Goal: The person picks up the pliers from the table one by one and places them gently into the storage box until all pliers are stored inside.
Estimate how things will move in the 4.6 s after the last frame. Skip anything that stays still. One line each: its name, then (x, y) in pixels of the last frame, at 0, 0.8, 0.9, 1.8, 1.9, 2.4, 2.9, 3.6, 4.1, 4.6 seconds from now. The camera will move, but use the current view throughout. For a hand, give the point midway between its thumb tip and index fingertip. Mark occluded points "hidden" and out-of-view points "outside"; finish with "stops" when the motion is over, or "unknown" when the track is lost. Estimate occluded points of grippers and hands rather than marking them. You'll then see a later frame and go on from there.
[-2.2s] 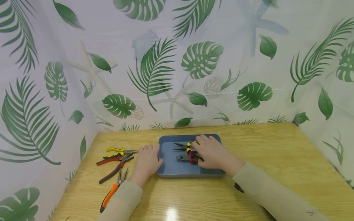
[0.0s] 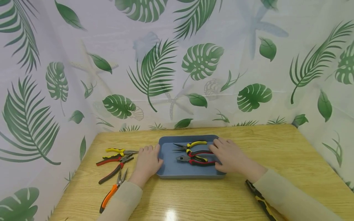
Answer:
right hand: (216, 153) (223, 153) (224, 153) (231, 154) (232, 155) (236, 159) (241, 160) (245, 162) (249, 168) (254, 171)

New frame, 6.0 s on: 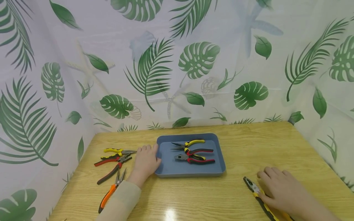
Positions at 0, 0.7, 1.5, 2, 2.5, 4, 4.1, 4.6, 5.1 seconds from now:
large yellow-black combination pliers: (263, 200) (263, 200) (264, 200) (265, 200) (266, 199) (267, 186) (265, 185) (263, 180) (260, 177)
right hand: (255, 181) (258, 191) (258, 193) (260, 194) (264, 193) (260, 181) (258, 180) (254, 175) (253, 172)

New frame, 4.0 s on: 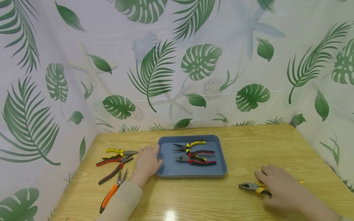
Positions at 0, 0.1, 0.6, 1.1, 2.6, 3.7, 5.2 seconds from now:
large yellow-black combination pliers: (268, 188) (267, 187) (264, 182) (262, 179) (254, 168) (242, 164) (225, 160)
right hand: (261, 184) (260, 182) (256, 177) (255, 174) (249, 164) (239, 160) (224, 157)

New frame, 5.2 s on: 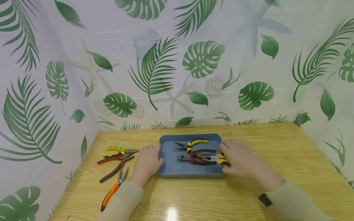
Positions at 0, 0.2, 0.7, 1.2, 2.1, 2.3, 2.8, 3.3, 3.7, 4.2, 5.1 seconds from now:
large yellow-black combination pliers: (227, 160) (225, 159) (219, 159) (212, 160) (204, 160) (202, 161) (199, 162) (197, 163) (196, 163) (196, 169) (196, 169)
right hand: (226, 156) (224, 156) (218, 156) (213, 156) (205, 156) (204, 156) (201, 157) (198, 158) (198, 159) (197, 158) (199, 156)

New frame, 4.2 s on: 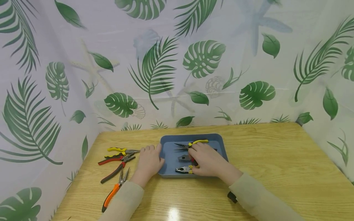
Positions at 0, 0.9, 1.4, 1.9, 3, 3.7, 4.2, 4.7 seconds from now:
right hand: (198, 159) (200, 156) (205, 157) (208, 155) (216, 153) (221, 149) (225, 148) (227, 148)

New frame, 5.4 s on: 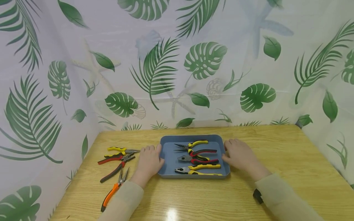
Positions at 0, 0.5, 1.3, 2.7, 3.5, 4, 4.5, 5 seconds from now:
left hand: (168, 150) (168, 150) (167, 150) (156, 154) (143, 154) (137, 155) (132, 153) (131, 153)

